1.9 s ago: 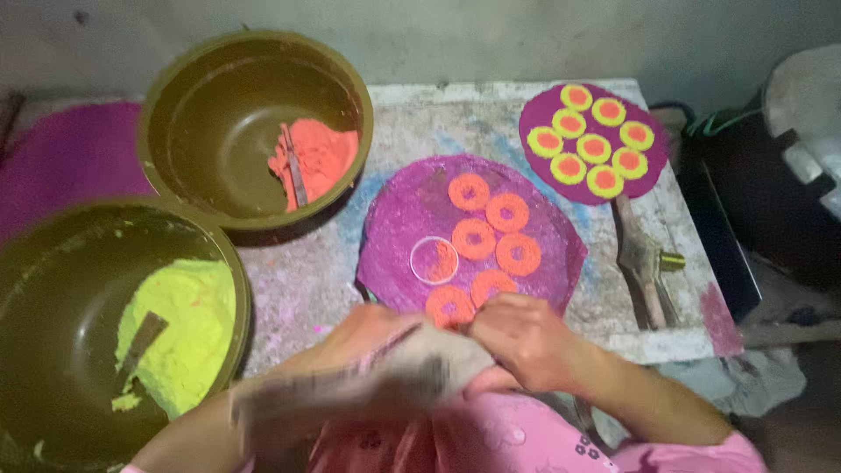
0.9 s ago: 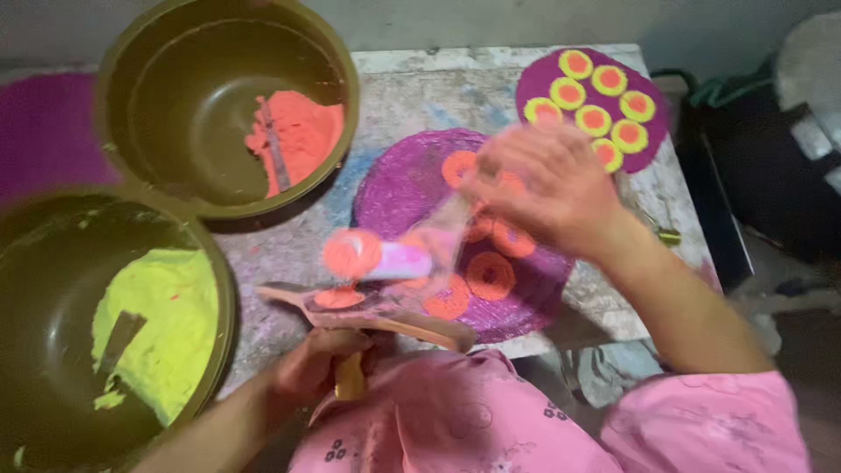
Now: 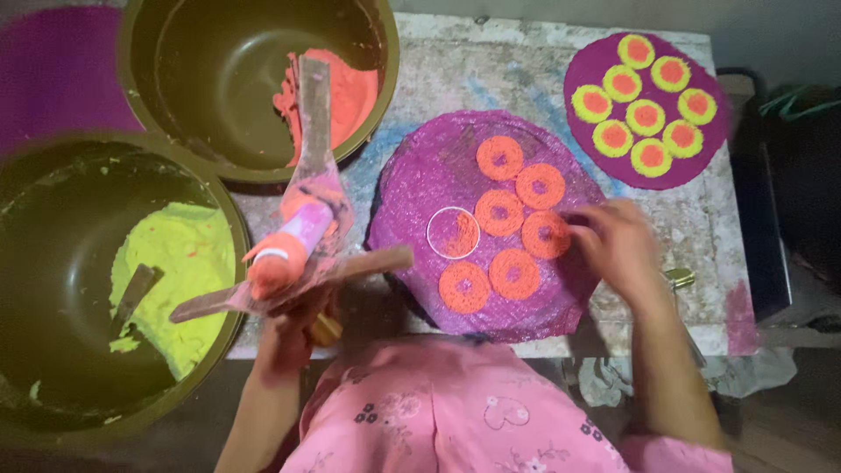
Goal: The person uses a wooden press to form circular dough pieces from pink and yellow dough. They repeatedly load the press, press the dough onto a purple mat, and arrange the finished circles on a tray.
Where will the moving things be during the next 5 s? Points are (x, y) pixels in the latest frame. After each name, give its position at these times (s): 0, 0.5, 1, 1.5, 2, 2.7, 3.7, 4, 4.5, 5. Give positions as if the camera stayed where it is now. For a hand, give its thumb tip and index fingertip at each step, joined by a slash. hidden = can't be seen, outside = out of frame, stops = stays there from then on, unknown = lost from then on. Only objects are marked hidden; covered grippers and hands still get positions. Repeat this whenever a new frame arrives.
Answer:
wooden dough press with white plunger: (292, 256) (285, 266) (284, 261) (281, 263) (294, 221) (49, 219) (144, 114) (215, 174) (177, 168) (138, 169)
pink-stained spatula: (302, 102) (302, 102) (302, 102) (302, 102) (302, 102) (314, 67) (260, 83) (246, 153) (207, 146) (168, 160)
left hand: (321, 294)/(326, 290) (318, 296)/(324, 289) (314, 290)/(322, 284) (310, 295)/(313, 288) (304, 227)/(254, 195) (103, 253)/(97, 237) (168, 117)/(118, 63) (241, 191)/(241, 169) (208, 184)/(201, 146) (155, 163)/(153, 123)
right hand: (575, 234)/(580, 214) (472, 226)/(471, 218) (457, 243)/(451, 233) (450, 236)/(440, 228) (310, 249)/(295, 238) (313, 58)/(324, 59) (264, 90)/(264, 98) (236, 184)/(223, 163) (254, 158)/(217, 159) (198, 164)/(177, 145)

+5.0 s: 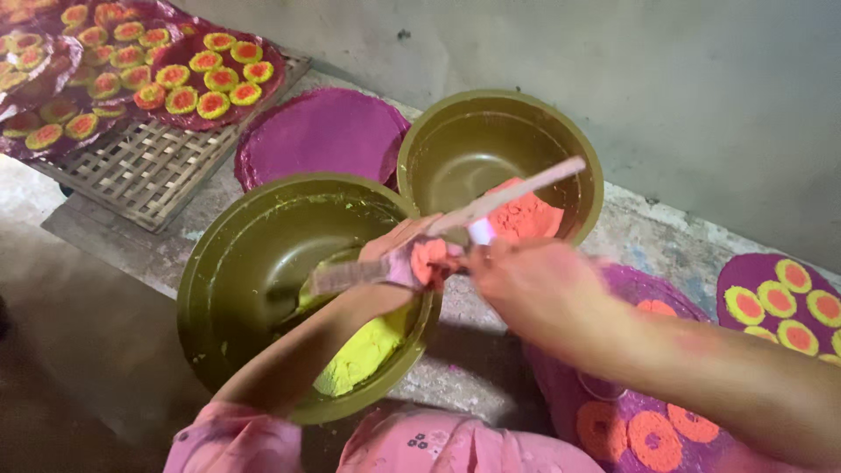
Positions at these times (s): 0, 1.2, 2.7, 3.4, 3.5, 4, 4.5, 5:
wooden dough press with white plunger: (427, 250) (445, 124) (726, 434) (652, 383) (644, 377) (656, 377) (635, 379) outside
white ring mold: (602, 378) (602, 378) (602, 378) (602, 378) (602, 378) (602, 378) (602, 378) (625, 393)
pink-stained spatula: (480, 263) (499, 210) (543, 240) stops
left hand: (444, 252)/(451, 224) (465, 126)/(414, 71) (712, 469)/(740, 415) (569, 293)/(586, 295) (558, 284)/(575, 290) (584, 287)/(594, 291) (562, 288)/(577, 294) (607, 410)/(640, 395)
right hand: (507, 277)/(499, 259) (500, 216)/(491, 199) outside (717, 420)/(687, 463) (701, 414)/(672, 454) (709, 412)/(701, 452) (683, 415)/(679, 466) outside

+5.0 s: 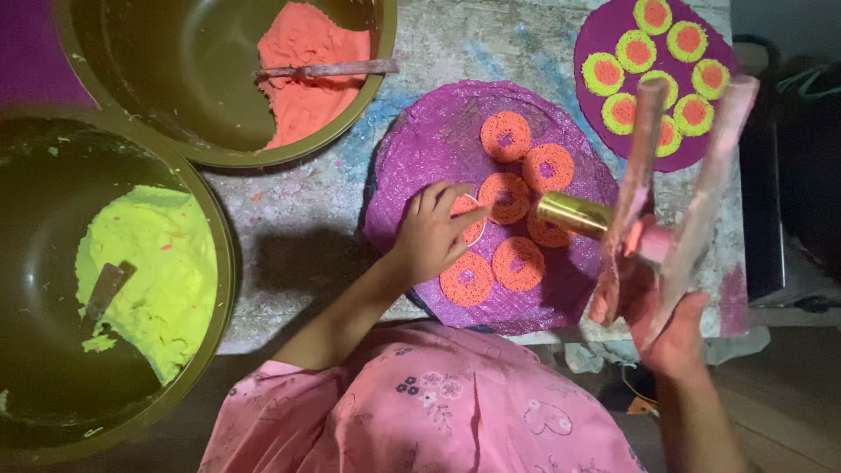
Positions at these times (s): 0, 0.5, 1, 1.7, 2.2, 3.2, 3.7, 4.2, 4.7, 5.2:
wooden dough press with white plunger: (647, 239) (661, 257) (648, 250) (649, 257) (619, 260) (457, 213) (449, 210) (426, 211) (588, 180) (666, 242)
white ring mold: (461, 219) (467, 224) (465, 222) (423, 242) (423, 242) (423, 242) (423, 242) (423, 242) (423, 242) (439, 175)
left hand: (459, 238)/(485, 211) (459, 238)/(478, 224) (468, 247)/(454, 182) (386, 160)/(361, 119) (402, 251)/(415, 242) (303, 136)/(347, 152) (314, 145)/(352, 161) (286, 136)/(328, 158) (435, 254)/(421, 180) (439, 206)/(427, 120)
right hand: (712, 297)/(614, 265) (714, 325)/(620, 273) (694, 313)/(606, 270) (693, 324)/(607, 281) (666, 323)/(586, 279) (505, 221)/(518, 272) (488, 223)/(504, 248) (463, 224)/(481, 250) (637, 214)/(592, 243) (706, 294)/(631, 275)

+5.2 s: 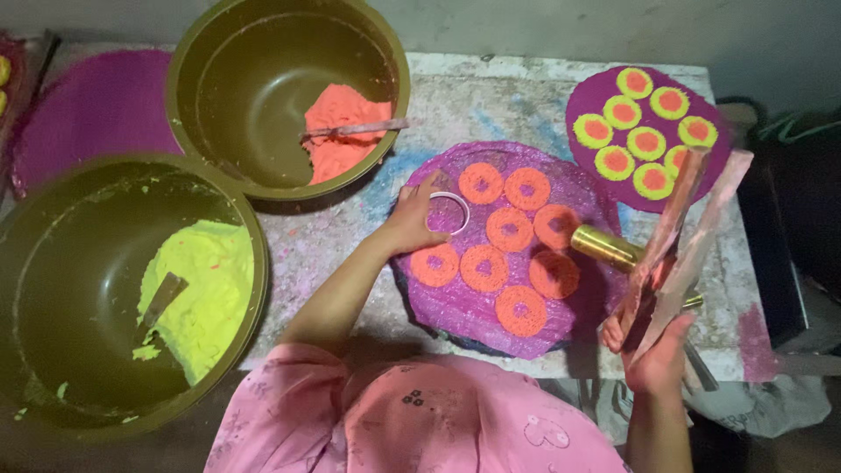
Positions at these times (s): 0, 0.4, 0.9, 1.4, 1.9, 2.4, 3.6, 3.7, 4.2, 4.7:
wooden dough press with white plunger: (657, 269) (587, 269) (383, 410) (209, 285) (220, 129) (186, 98) (181, 80) (181, 77) (177, 81) (234, 134)
pink-stained spatula: (355, 129) (355, 129) (355, 129) (355, 129) (355, 129) (355, 129) (317, 138) (316, 145) (321, 109) (294, 115)
left hand: (448, 242)/(436, 170) (477, 285)/(493, 201) (354, 418)/(354, 400) (159, 307)/(185, 278) (237, 176)/(244, 172) (221, 113)/(200, 93) (208, 88)/(195, 81) (207, 86)/(194, 79) (211, 93)/(174, 68) (271, 158)/(267, 132)
right hand: (701, 317)/(630, 304) (586, 341)/(581, 321) (423, 436)/(436, 374) (383, 308)/(393, 275) (223, 82)/(169, 25) (217, 113)/(185, 88) (329, 147)/(338, 144) (333, 160)/(341, 155) (351, 107)/(336, 108) (284, 153)/(285, 151)

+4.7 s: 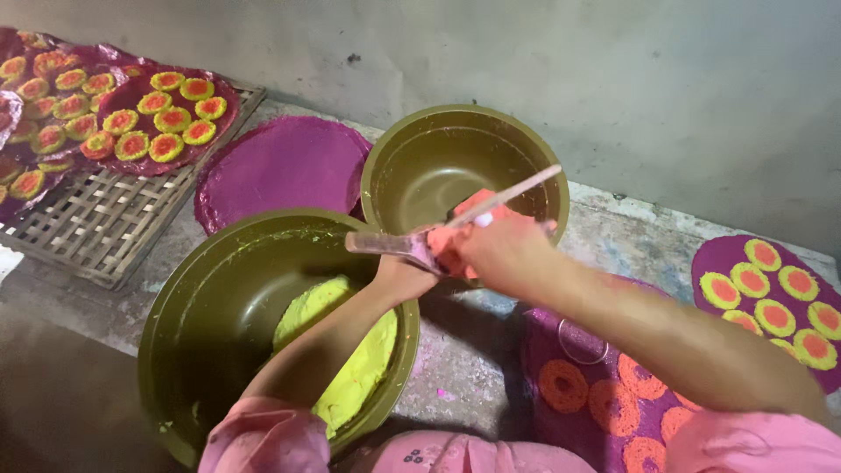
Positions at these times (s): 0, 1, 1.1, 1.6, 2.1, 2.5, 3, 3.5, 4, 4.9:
wooden dough press with white plunger: (434, 236) (406, 232) (412, 237) (414, 234) (407, 230) (392, 221) (377, 188) (383, 179) (366, 174) (527, 427)
pink-stained spatula: (499, 239) (508, 238) (511, 234) (502, 233) (500, 233) (498, 244) (444, 263) (480, 231) (502, 223) (522, 250)
left hand: (459, 264)/(459, 241) (419, 253)/(419, 228) (415, 241)/(424, 221) (414, 242)/(414, 213) (389, 228)/(402, 208) (405, 230)/(410, 223) (394, 212)/(382, 179) (397, 204)/(365, 158) (398, 191)/(336, 147) (529, 454)/(526, 409)
right hand: (479, 267)/(474, 263) (522, 259)/(507, 244) (519, 255)/(503, 240) (500, 253)/(496, 243) (515, 249)/(483, 229) (491, 252)/(480, 233) (456, 273)/(442, 245) (479, 241)/(465, 215) (504, 238)/(495, 218) outside

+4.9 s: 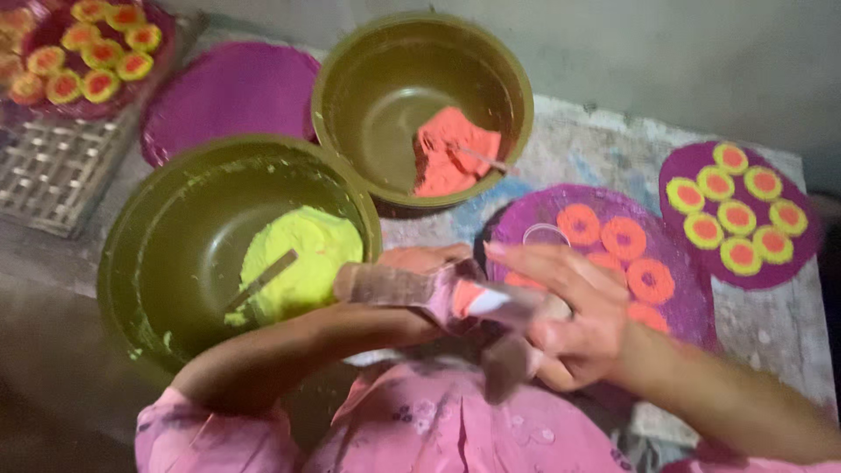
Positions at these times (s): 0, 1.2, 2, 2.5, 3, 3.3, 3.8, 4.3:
wooden dough press with white plunger: (467, 300) (705, 327) (694, 298) (616, 273) (505, 255) (483, 249) (576, 267) (712, 356)
left hand: (476, 330)/(475, 293) (481, 336)/(480, 326) (458, 315)/(467, 307) (468, 308)/(467, 300) (428, 292)/(431, 277) (390, 277)/(398, 265) (391, 196)/(405, 175) (423, 107)/(430, 89)
right hand: (509, 340)/(516, 318) (691, 412)/(666, 349) (677, 375)/(649, 316) (601, 355)/(582, 298) (485, 336)/(482, 276) (473, 334)/(458, 285) (531, 331)/(544, 286) (633, 406)/(679, 369)

